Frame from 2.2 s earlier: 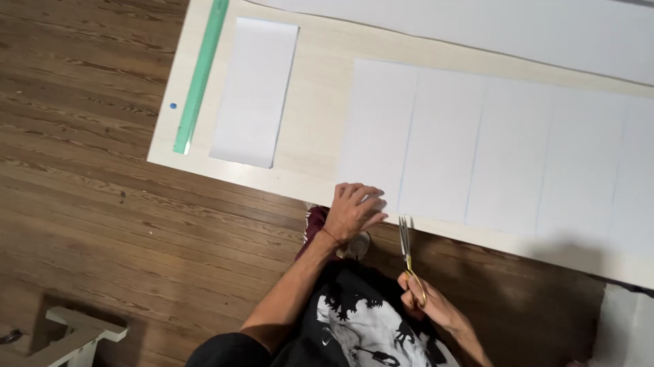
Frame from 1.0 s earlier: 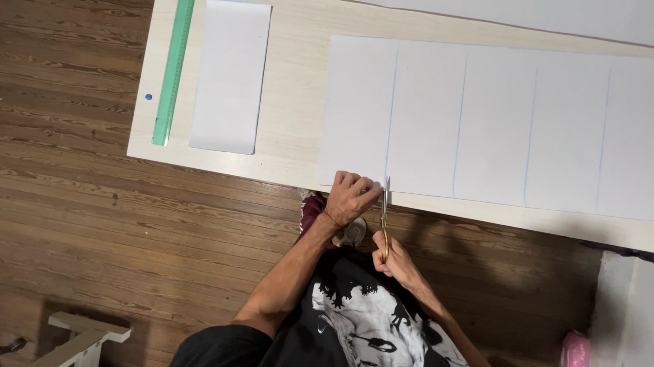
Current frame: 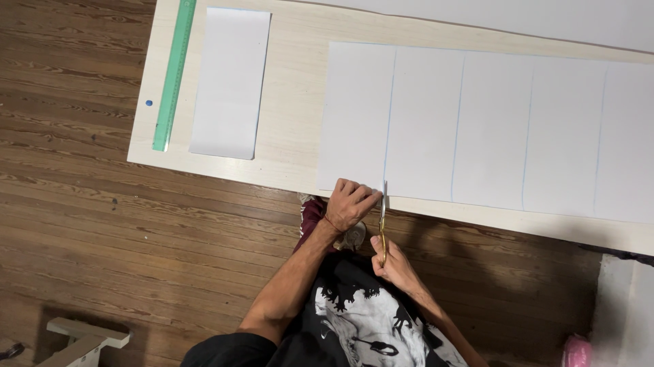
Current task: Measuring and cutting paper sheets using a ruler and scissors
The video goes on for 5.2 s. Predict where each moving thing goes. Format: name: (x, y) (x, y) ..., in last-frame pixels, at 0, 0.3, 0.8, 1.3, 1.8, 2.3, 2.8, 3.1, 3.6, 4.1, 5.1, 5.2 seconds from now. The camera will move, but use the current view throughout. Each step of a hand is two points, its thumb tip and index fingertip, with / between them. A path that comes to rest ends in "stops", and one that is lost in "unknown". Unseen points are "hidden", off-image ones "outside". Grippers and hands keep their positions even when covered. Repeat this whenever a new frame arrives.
gold-handled scissors: (382, 223) (382, 222) (382, 216) (383, 210) (383, 206) (383, 203) (384, 199) (384, 195) (385, 185) (386, 176) (384, 173) (384, 171)
left hand: (379, 194)/(378, 195) (379, 195)/(377, 193) (377, 197)/(377, 194) (376, 196)/(375, 194) (376, 196)/(375, 195) (376, 197)/(374, 195) (377, 198)/(374, 197) (378, 198)/(375, 196) (376, 197)/(373, 197) (374, 196)/(372, 195) (382, 221)/(385, 193) (381, 220)/(385, 193)
right hand: (373, 238)/(364, 250) (375, 236)/(365, 247) (374, 228)/(365, 242) (377, 220)/(365, 235) (380, 215)/(364, 230) (377, 213)/(365, 228) (380, 207)/(368, 223) (381, 203)/(369, 221) (380, 192)/(369, 211) (382, 180)/(370, 202) (375, 177)/(368, 199) (375, 177)/(367, 200)

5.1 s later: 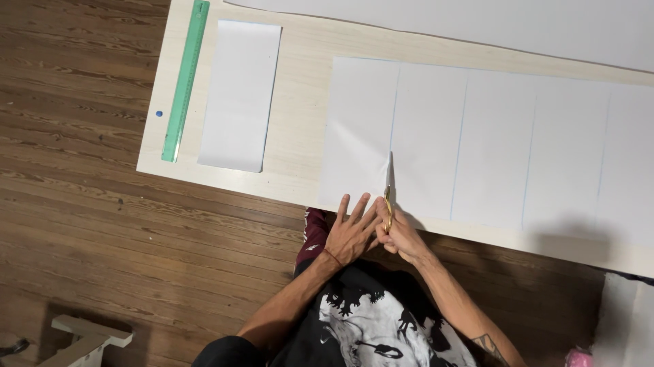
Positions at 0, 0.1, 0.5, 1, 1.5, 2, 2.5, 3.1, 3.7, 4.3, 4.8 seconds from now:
gold-handled scissors: (388, 192) (388, 189) (389, 181) (390, 169) (390, 156) (392, 141) (394, 127) (395, 111) (396, 93) (428, 109) (452, 136)
long white paper sheet with blue lines: (497, 148) (497, 148) (497, 148) (497, 148) (497, 148) (497, 148) (497, 148) (497, 148) (497, 148) (497, 148) (516, 165)
white paper strip: (360, 135) (360, 135) (360, 135) (360, 135) (360, 135) (360, 135) (360, 135) (360, 135) (360, 135) (353, 140) (253, 98)
left hand: (385, 237)/(389, 209) (384, 236)/(389, 209) (385, 236)/(389, 209) (383, 235)/(388, 210) (382, 234)/(389, 209) (381, 236)/(389, 209) (380, 238)/(388, 208) (381, 234)/(390, 208) (380, 235)/(390, 208) (347, 213)/(363, 195) (240, 161)/(246, 149)
right hand: (379, 195)/(371, 216) (378, 195)/(370, 216) (383, 188)/(373, 207) (384, 173)/(375, 191) (385, 162)/(377, 178) (386, 148)/(381, 164) (387, 133)/(381, 150) (390, 111)/(387, 132) (391, 94)/(389, 115) (417, 119)/(412, 135) (435, 147)/(427, 160)

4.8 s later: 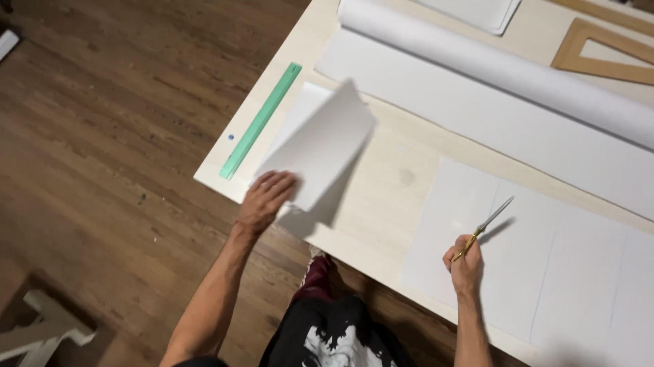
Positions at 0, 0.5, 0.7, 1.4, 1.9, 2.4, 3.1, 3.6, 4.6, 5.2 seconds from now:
gold-handled scissors: (480, 229) (460, 215) (445, 207) (422, 198) (423, 198) (419, 198) (417, 196) (420, 200) (395, 323) (393, 299)
long white paper sheet with blue lines: (536, 273) (522, 258) (511, 253) (504, 248) stops
white paper strip: (319, 146) (305, 142) stops
white paper strip: (455, 234) (439, 218) (425, 211) (399, 201) stops
left hand: (291, 193)/(298, 185) (278, 192)/(287, 182) (279, 192)/(288, 182) (276, 192)/(288, 181) (306, 181)/(282, 152) (320, 179)/(290, 146) (319, 177)/(291, 148) (319, 176)/(292, 148) (399, 261)/(394, 256) (398, 270)/(394, 272)
right hand: (462, 235)/(452, 244) (441, 222)/(433, 230) (424, 213)/(418, 223) (403, 205)/(400, 216) (405, 206)/(400, 216) (401, 205)/(398, 214) (398, 204)/(397, 212) (402, 207)/(396, 213) (392, 337)/(384, 354) (384, 306)/(378, 351)

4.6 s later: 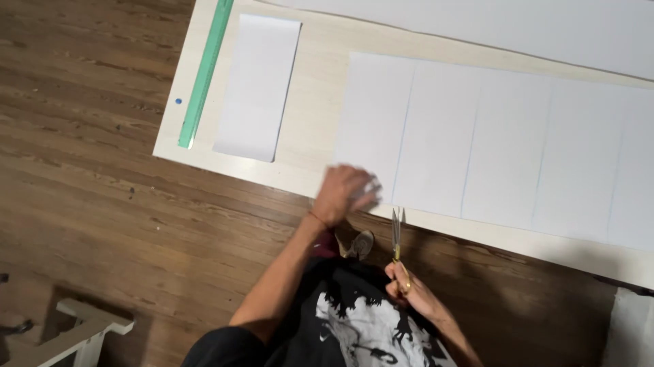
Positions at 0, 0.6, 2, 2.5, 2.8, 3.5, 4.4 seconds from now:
gold-handled scissors: (396, 251) (389, 229) (389, 232) (389, 231) (389, 227) (387, 221) (392, 206)
left hand: (385, 190)/(379, 187) (387, 199)/(384, 202) (388, 199)/(385, 202) (387, 204)/(385, 204) (386, 204)/(385, 203) stops
right hand: (396, 264)/(392, 281) (382, 238)/(384, 280) (382, 246)/(371, 258) (382, 243)/(369, 253) (383, 239)/(371, 249) (379, 233)/(367, 246) (387, 214)/(376, 228)

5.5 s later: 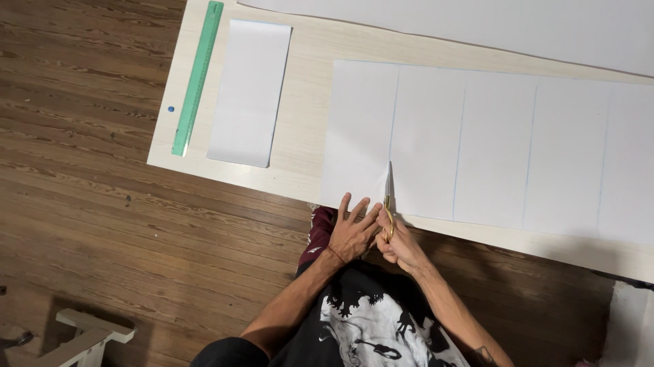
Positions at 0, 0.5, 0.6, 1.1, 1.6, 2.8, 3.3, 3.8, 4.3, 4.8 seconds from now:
gold-handled scissors: (387, 201) (388, 191) (388, 188) (389, 175) (391, 162) (394, 130) (394, 115) (395, 101) (399, 87) (453, 139)
long white paper sheet with blue lines: (498, 149) (498, 149) (498, 149) (498, 149) (498, 149) (498, 149) (498, 149) (498, 149) (498, 149) (530, 158)
left hand: (385, 231)/(383, 216) (388, 233)/(385, 214) (387, 233)/(386, 213) (388, 232)/(386, 214) (389, 232)/(388, 213) (388, 230)/(392, 209) (388, 232)/(390, 209) (388, 231)/(390, 207) (386, 232)/(389, 209) (325, 201)/(334, 193)
right hand: (383, 207)/(371, 223) (381, 199)/(373, 213) (379, 199)/(372, 212) (381, 181)/(374, 196) (384, 167)/(375, 184) (386, 132)/(385, 150) (385, 120)/(389, 140) (387, 105)/(391, 125) (391, 89)/(393, 111) (442, 145)/(431, 160)

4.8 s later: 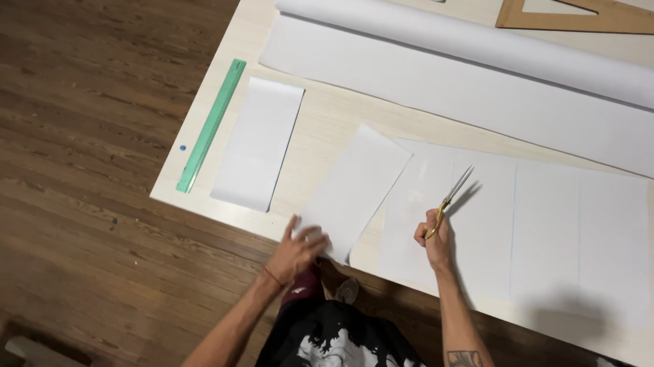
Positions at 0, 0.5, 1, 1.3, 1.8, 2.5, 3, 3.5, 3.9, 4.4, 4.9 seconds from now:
gold-handled scissors: (445, 204) (426, 191) (397, 174) (383, 168) (324, 120) (326, 130) (316, 156) (318, 150) (314, 134) (328, 145) (397, 270)
long white paper sheet with blue lines: (513, 226) (478, 219) (478, 219) (478, 219) (478, 219) (478, 219) (478, 219) (478, 219) (478, 219) (478, 219) (456, 209)
white paper strip: (353, 194) (262, 145) stops
left hand: (321, 249)/(329, 242) (246, 191)/(256, 178) (250, 200)/(256, 188) (252, 197)/(250, 177) (268, 141)/(250, 115) (257, 155)/(245, 128) (242, 193)/(231, 166) (245, 176)/(234, 153) (248, 150)/(238, 126) (242, 149)/(232, 126) (363, 252)/(362, 228)
right hand: (434, 208)/(424, 220) (409, 199)/(403, 207) (383, 179)/(376, 188) (368, 171)/(359, 182) (304, 120)/(308, 133) (308, 131)/(311, 142) (302, 156)/(302, 166) (302, 149)/(304, 159) (295, 136)/(300, 147) (311, 148)/(311, 156) (385, 297)/(391, 304)

